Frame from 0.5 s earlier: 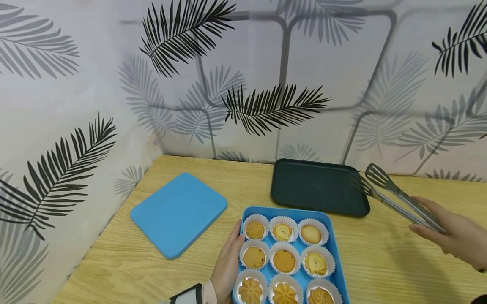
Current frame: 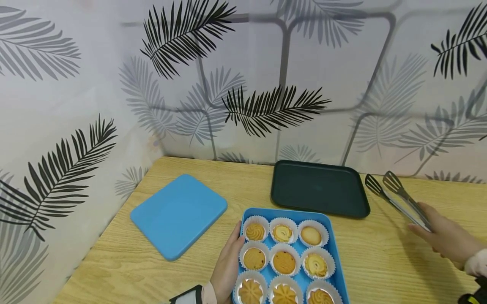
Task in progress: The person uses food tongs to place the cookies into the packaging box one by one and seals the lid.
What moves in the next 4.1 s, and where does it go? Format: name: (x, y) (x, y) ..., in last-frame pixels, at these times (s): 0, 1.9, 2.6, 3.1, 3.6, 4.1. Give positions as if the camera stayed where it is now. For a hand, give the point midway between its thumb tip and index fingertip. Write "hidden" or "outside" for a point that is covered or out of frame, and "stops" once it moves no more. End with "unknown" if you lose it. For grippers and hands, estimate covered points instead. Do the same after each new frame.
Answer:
metal food tongs: (402, 206) hidden (410, 223) stops
blue square box lid: (179, 215) (179, 215) (179, 215) (184, 214) (180, 206) (179, 195)
right hand: (400, 204) (271, 159) (210, 172) (209, 184) (202, 174) (198, 158)

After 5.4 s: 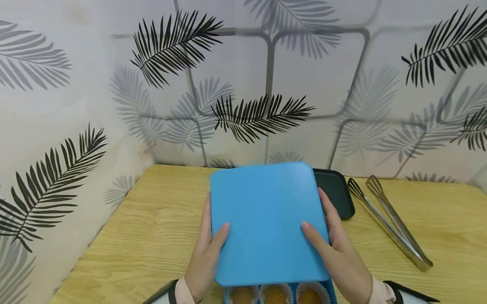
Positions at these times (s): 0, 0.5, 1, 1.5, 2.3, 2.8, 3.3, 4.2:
blue square box lid: (269, 224) (282, 248) (281, 253) (281, 256) (279, 260) (279, 260) (280, 258) hidden
left hand: (222, 199) (238, 215) (240, 222) (241, 225) unknown
right hand: (306, 196) (319, 230) (316, 238) (315, 239) (313, 239) (312, 238) (315, 211) unknown

